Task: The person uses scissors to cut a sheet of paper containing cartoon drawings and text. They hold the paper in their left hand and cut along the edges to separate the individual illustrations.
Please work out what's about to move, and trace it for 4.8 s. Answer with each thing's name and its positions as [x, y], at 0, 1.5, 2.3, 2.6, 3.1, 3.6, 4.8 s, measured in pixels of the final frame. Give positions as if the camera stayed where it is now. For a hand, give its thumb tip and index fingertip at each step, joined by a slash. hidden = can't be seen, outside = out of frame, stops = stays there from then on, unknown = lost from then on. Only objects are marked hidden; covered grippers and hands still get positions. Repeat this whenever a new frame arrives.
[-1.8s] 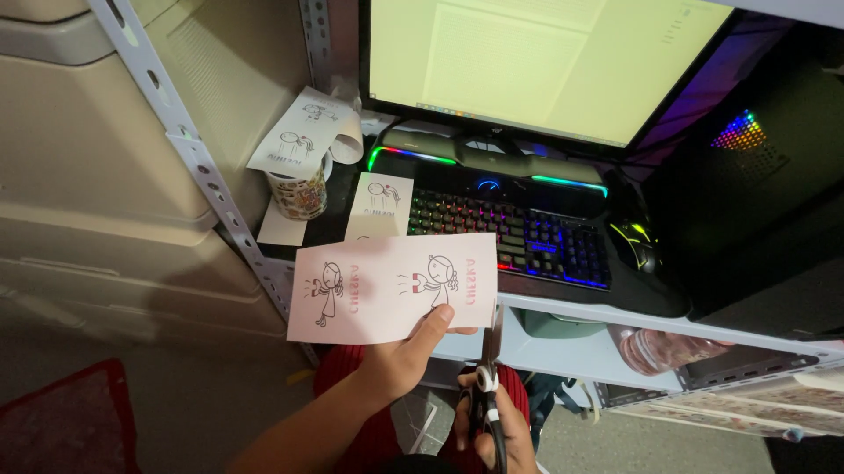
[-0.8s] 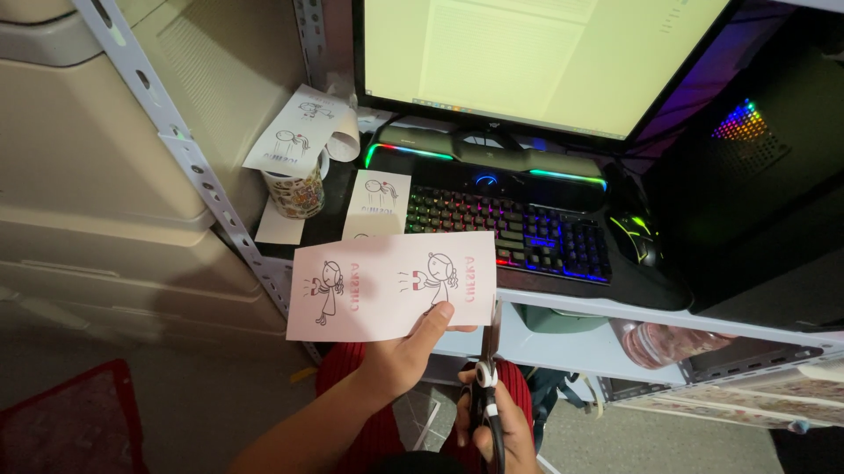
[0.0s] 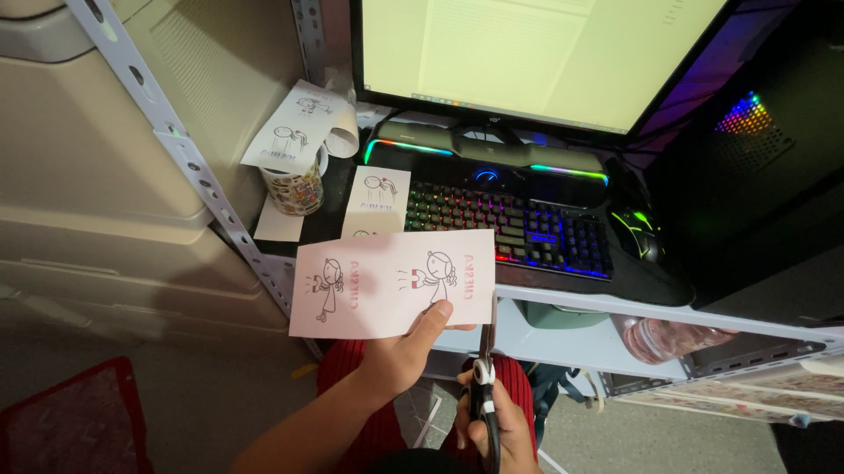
paper strip with girl cartoons and red text: [393, 283] [383, 297] [384, 305] [384, 307] [388, 314] stops
left hand: [448, 307]/[454, 280] [449, 313]/[451, 275] [451, 327]/[457, 299] [449, 328]/[455, 301] [453, 337]/[458, 307] [452, 340]/[459, 309] [455, 343]/[464, 315]

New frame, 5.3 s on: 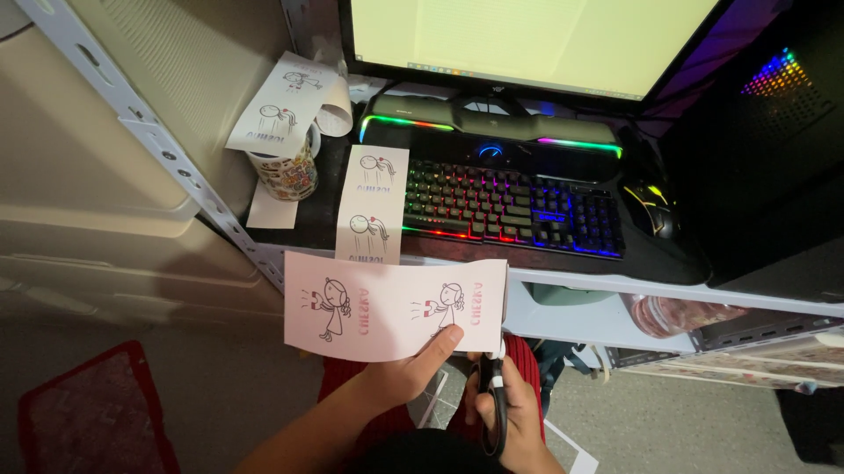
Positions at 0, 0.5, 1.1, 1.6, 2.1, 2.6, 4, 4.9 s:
black and white scissors: [496, 355] [495, 359] [509, 326] [490, 312] [464, 300] [486, 275] [505, 255] [524, 276]
paper strip with girl cartoons and red text: [394, 308] [396, 311] [324, 240] [299, 194] [304, 186] [322, 205] [400, 233] [437, 240]
left hand: [459, 335]/[466, 304] [459, 337]/[468, 304] [393, 256]/[367, 225] [350, 216]/[315, 189] [353, 213]/[318, 185] [376, 240]/[343, 212] [320, 226]/[322, 211] [346, 233]/[328, 202]
right hand: [484, 398]/[470, 358] [483, 395]/[468, 348] [495, 358]/[485, 332] [475, 340]/[469, 323] [451, 327]/[447, 314] [450, 304]/[467, 281] [462, 276]/[486, 259] [475, 290]/[504, 278]

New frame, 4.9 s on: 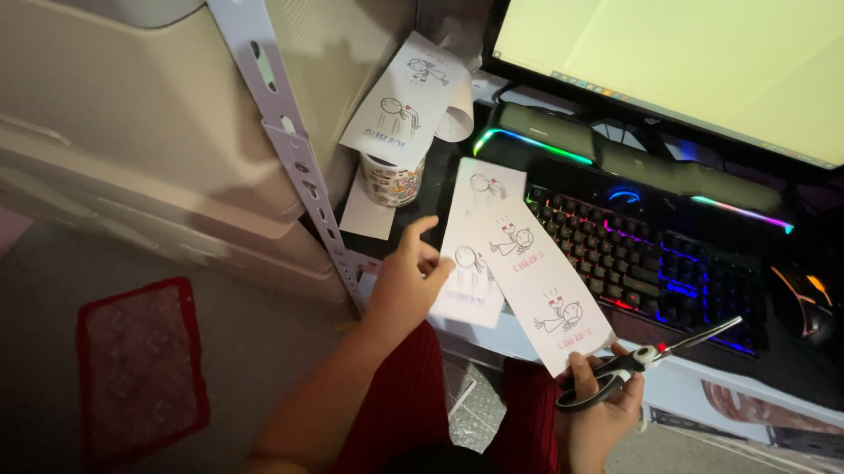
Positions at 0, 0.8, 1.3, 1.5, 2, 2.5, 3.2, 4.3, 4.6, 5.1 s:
black and white scissors: [644, 357] [668, 355] [663, 358] [647, 355] [631, 372] [641, 393] [615, 374] [691, 390] [663, 377] [666, 379]
paper strip with girl cartoons and red text: [541, 283] [555, 314] [547, 307] [539, 305] [521, 326] [534, 347] [505, 336] [580, 312] [565, 311] [557, 311]
paper strip with stick figures and blue text: [475, 242] [517, 325] [529, 335] [534, 338] [532, 343] [536, 347] [522, 336] [488, 304] [544, 323] [577, 372]
left hand: [451, 263]/[436, 221] [534, 373]/[523, 349] [544, 380]/[530, 355] [545, 382]/[533, 357] [538, 381]/[525, 359] [539, 390]/[523, 365] [523, 384]/[518, 361] [452, 341]/[446, 322] [499, 365]/[497, 343] [531, 403]/[527, 392]
right hand: [579, 356]/[614, 348] [612, 365]/[650, 351] [607, 365]/[646, 350] [593, 362]/[633, 347] [582, 382]/[618, 363] [590, 404]/[626, 386] [568, 396]/[596, 372] [627, 383]/[663, 379] [608, 381]/[637, 370] [610, 386]/[636, 374]

